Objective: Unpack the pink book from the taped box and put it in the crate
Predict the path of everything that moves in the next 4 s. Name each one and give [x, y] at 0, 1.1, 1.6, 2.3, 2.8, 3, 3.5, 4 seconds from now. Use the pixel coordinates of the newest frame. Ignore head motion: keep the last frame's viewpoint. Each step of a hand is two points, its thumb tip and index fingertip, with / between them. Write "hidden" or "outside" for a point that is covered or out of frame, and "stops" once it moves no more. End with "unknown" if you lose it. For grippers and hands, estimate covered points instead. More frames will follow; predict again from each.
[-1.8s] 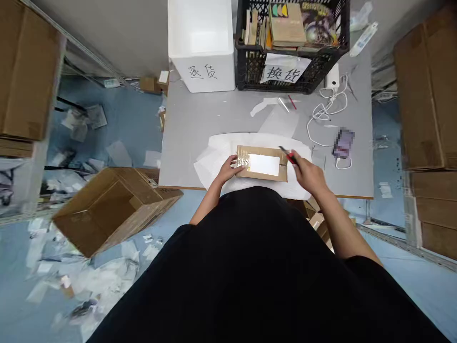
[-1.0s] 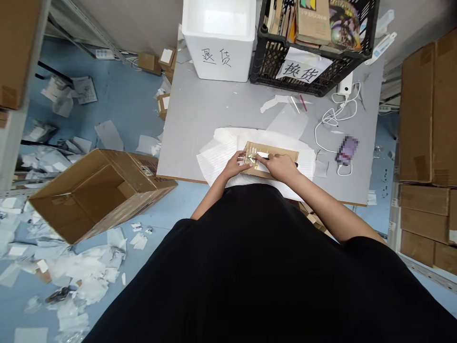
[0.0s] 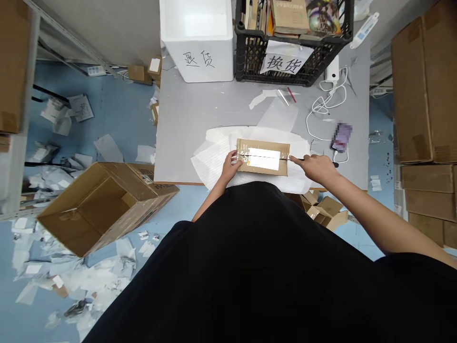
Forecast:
red and black utility knife: [308, 160] [311, 171] [312, 170] [308, 172] [311, 182] [301, 178] [297, 170] [308, 170]
left hand: [242, 161]/[238, 151] [246, 161]/[238, 144] [269, 173]/[263, 150] [267, 172]/[260, 148] [267, 172]/[261, 149] [266, 168]/[259, 149] [227, 140]/[229, 139] [240, 139]/[246, 144]
right hand: [305, 166]/[291, 157] [304, 172]/[303, 160] [298, 168]/[295, 157] [296, 176]/[292, 164] [301, 180]/[300, 170] [295, 177]/[299, 170] [291, 176]/[295, 169] [280, 174]/[281, 162]

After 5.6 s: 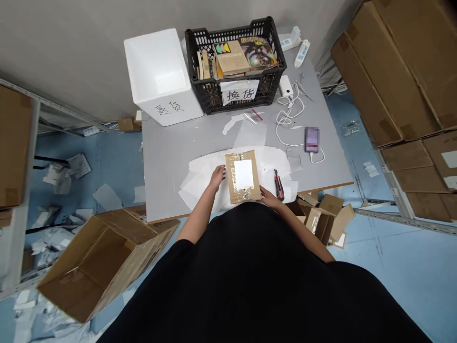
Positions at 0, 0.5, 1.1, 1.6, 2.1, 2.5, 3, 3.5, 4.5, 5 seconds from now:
red and black utility knife: [278, 185] [278, 185] [278, 185] [278, 185] [278, 181] [275, 183] [277, 182] [274, 180] [273, 190] [283, 193]
left hand: [224, 166]/[226, 167] [228, 152]/[233, 158] [215, 186]/[214, 185] [212, 186]/[214, 184] [225, 180]/[208, 169] [240, 185]/[230, 169] [248, 189]/[236, 169] stops
right hand: [257, 201]/[254, 183] [260, 196]/[259, 187] [263, 164]/[260, 159] [270, 177]/[268, 175] [276, 185]/[281, 183] [272, 178]/[272, 178] [269, 179]/[268, 173] [270, 182]/[267, 172] [274, 193]/[270, 183] [281, 190]/[282, 183]

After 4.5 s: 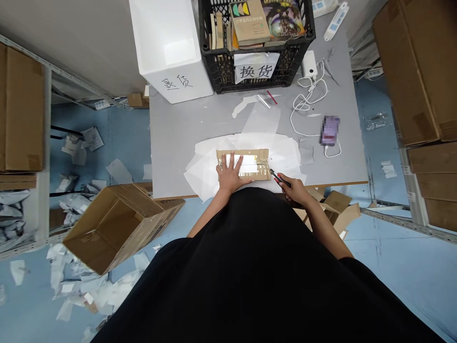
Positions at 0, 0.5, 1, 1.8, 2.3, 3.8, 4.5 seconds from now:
small taped cardboard box: [243, 165] [244, 165] [244, 164] [249, 173] [250, 173] [250, 161] [248, 160]
red and black utility knife: [281, 182] [291, 185] [283, 177] [279, 179] [275, 183] [275, 183] [280, 177]
left hand: [254, 180]/[242, 157] [254, 180]/[242, 157] [217, 171]/[214, 164] [221, 163]/[226, 167] [227, 173]/[227, 175] [225, 155]/[227, 166] [226, 164]/[228, 163]
right hand: [281, 184]/[277, 174] [288, 182]/[290, 175] [283, 176]/[287, 168] [273, 162]/[272, 173] [273, 171]/[273, 175] [274, 154]/[273, 166] [283, 177]/[285, 174]

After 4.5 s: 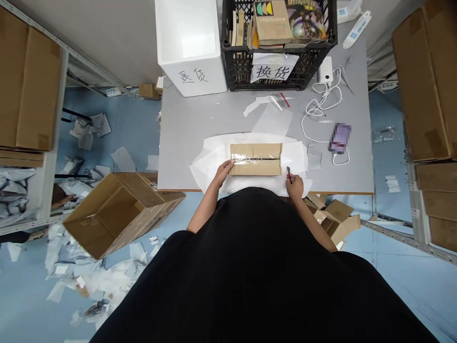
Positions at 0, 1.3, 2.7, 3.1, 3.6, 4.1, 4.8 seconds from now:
red and black utility knife: [290, 178] [232, 164] [300, 162] [300, 171] [297, 172] [295, 173] [295, 183]
left hand: [233, 161]/[235, 161] [240, 166]/[237, 160] [237, 166]/[228, 155] [259, 172]/[247, 150] [260, 174]/[245, 150] unknown
right hand: [288, 179]/[290, 177] [252, 160]/[251, 157] [301, 166]/[298, 162] [291, 166]/[288, 159] [289, 167]/[285, 161] [287, 172]/[285, 167] [291, 182]/[288, 175]

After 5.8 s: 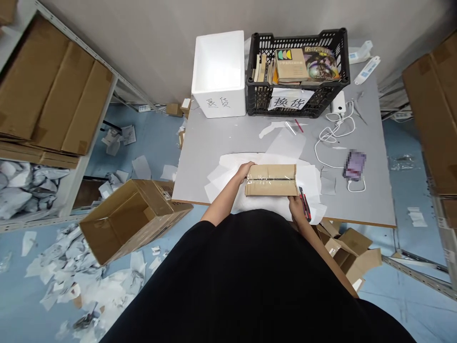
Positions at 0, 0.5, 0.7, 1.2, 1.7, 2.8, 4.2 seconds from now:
left hand: [255, 163]/[258, 167] [253, 186]/[255, 182] [253, 193]/[252, 191] [251, 184]/[252, 184] [257, 152]/[262, 160] [250, 184]/[247, 188] [284, 201]/[279, 179]
right hand: [288, 195]/[286, 188] [294, 161]/[288, 156] [284, 164]/[278, 160] [280, 187]/[277, 179] [276, 211]/[275, 198] unknown

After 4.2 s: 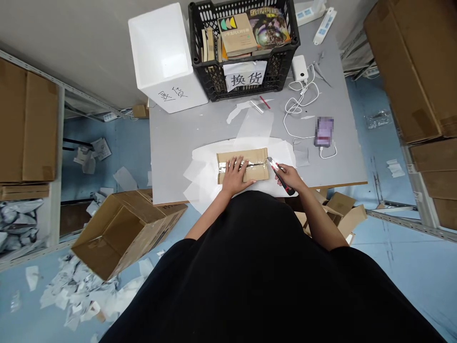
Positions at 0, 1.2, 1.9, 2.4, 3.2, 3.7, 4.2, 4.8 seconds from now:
red and black utility knife: [281, 176] [279, 177] [284, 178] [271, 173] stops
left hand: [256, 182]/[249, 161] [257, 181]/[249, 161] [250, 180]/[241, 166] [245, 182]/[237, 169] [240, 185]/[235, 171] [232, 180]/[231, 174] [230, 190]/[233, 184] [230, 186]/[231, 181]
right hand: [274, 169]/[273, 169] [276, 176]/[274, 176] [283, 180]/[284, 179] [265, 172]/[266, 164] [257, 177]/[263, 169] [256, 175]/[263, 170] [260, 187]/[262, 179] [260, 183]/[261, 178]

